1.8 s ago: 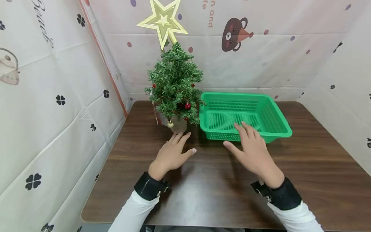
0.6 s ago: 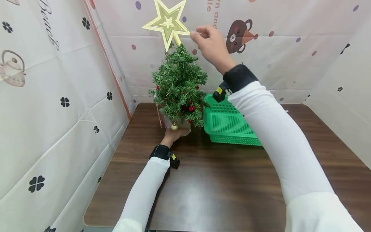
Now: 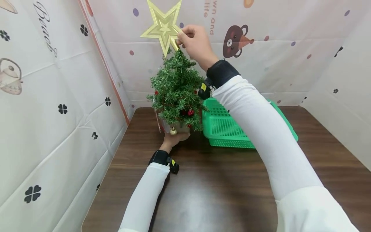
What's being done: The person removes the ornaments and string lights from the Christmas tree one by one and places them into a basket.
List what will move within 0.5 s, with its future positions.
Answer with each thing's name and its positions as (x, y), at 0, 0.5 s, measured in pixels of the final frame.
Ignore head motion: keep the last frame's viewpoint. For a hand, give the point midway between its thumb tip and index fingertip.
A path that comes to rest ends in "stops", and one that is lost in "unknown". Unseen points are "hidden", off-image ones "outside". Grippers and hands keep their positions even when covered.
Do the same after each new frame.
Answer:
gold star tree topper: (165, 29) (182, 5)
right hand: (179, 33) (191, 17)

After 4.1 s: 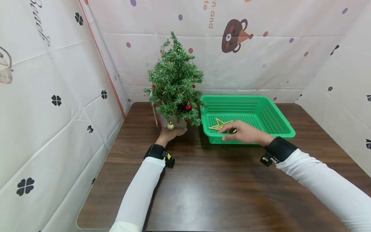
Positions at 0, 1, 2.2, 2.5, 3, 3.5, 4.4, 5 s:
shiny red ball ornament: (188, 107) (188, 107) (191, 102) (196, 98) (201, 95) (200, 88) (212, 92) (224, 114)
right hand: (223, 138) (199, 106) (189, 100) (194, 96) (200, 93) (200, 86) (214, 90) (223, 116)

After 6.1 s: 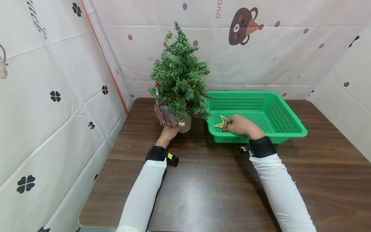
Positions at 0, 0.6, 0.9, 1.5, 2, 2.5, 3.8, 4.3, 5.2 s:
gold ball ornament: (181, 123) (181, 123) (181, 123) (181, 123) (186, 124) (190, 118) (212, 105) (227, 110) hidden
right hand: (224, 131) (223, 132) (221, 127) (201, 126) (188, 124) (190, 121) (213, 106) (228, 111) (233, 134)

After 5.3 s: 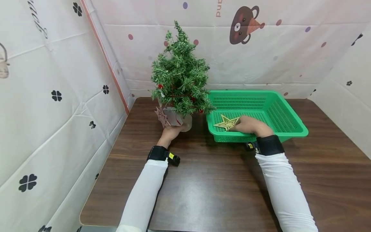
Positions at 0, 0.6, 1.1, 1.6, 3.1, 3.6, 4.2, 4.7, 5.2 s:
pink glitter star ornament: (162, 116) (162, 116) (162, 116) (162, 116) (162, 116) (167, 116) (166, 119) (171, 115) (178, 111)
right hand: (235, 132) (235, 133) (230, 120) (215, 117) (169, 123) (166, 118) (169, 117) (174, 114) (183, 109)

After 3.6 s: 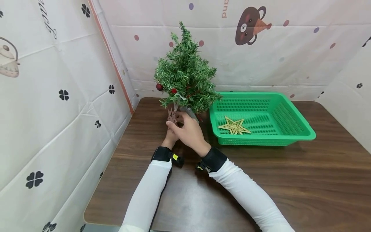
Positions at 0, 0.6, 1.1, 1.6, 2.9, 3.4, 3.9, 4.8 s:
pink glitter star ornament: (172, 117) (171, 120) (176, 116) (184, 111) (191, 109) (223, 105) (233, 113) (234, 126)
right hand: (171, 119) (174, 118) (179, 115) (188, 109) (197, 106) (228, 101) (236, 108) (239, 125)

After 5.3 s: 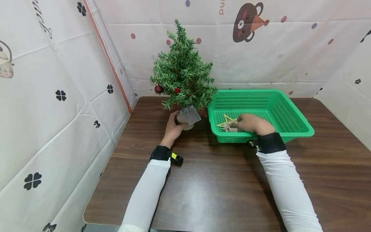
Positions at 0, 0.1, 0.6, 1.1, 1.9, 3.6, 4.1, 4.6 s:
dark red ball ornament: (158, 89) (158, 89) (158, 89) (158, 89) (158, 89) (158, 89) (158, 89) (174, 100)
right hand: (235, 124) (235, 125) (228, 113) (227, 104) (203, 108) (172, 100) stops

